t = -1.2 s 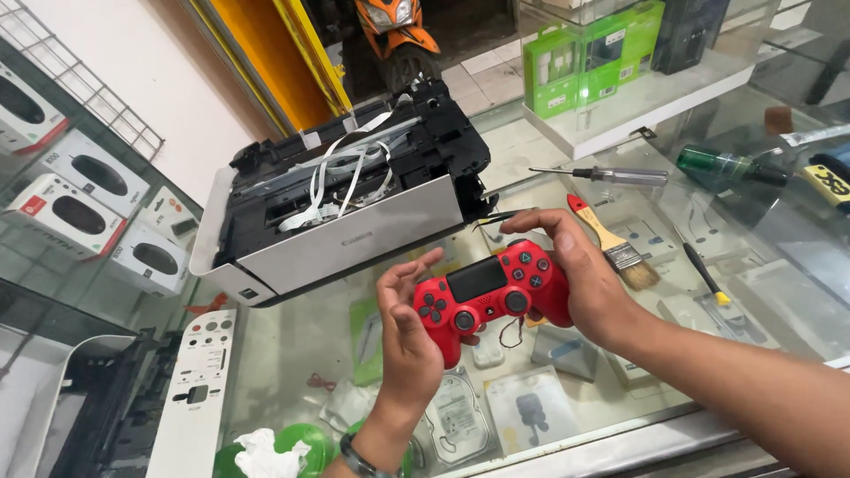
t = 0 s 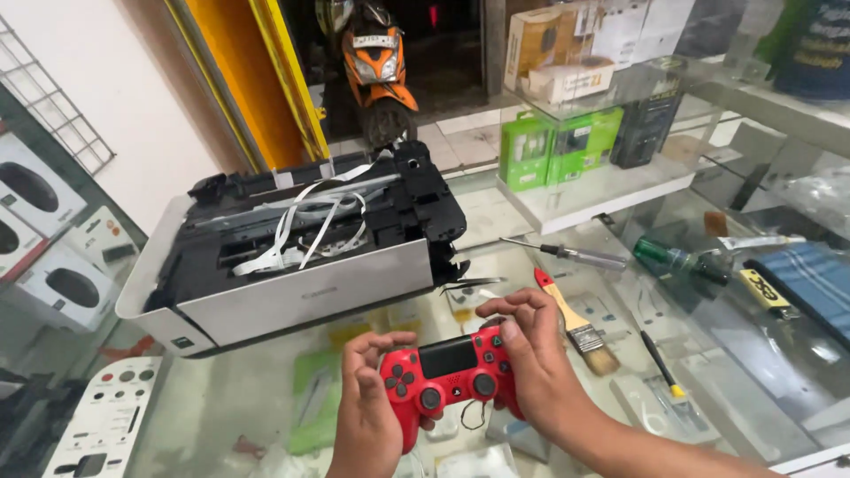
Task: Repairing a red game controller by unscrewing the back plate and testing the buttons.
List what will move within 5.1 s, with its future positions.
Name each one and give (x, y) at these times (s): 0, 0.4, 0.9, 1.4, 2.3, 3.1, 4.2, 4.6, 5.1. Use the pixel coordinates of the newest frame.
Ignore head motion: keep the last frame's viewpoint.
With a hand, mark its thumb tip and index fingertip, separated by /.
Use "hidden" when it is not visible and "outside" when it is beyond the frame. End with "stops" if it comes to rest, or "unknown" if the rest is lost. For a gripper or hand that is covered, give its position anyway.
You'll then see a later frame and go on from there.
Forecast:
red game controller: (452, 376) (450, 368) (452, 357) (435, 362) (437, 363) (444, 373) (443, 368) stops
left hand: (361, 370)/(390, 347) (359, 347)/(392, 356) (374, 343)/(403, 350) (348, 345)/(359, 334) (346, 354)/(356, 319) (390, 383)/(403, 343) (339, 390)/(360, 314) (401, 356)/(394, 316) (445, 385)/(404, 318)
right hand: (507, 324)/(506, 304) (496, 320)/(485, 322) (498, 292)/(478, 317) (474, 313)/(469, 316) (481, 325)/(483, 286) (480, 351)/(467, 314) (490, 356)/(464, 293) (475, 342)/(460, 288) (464, 386)/(462, 286)

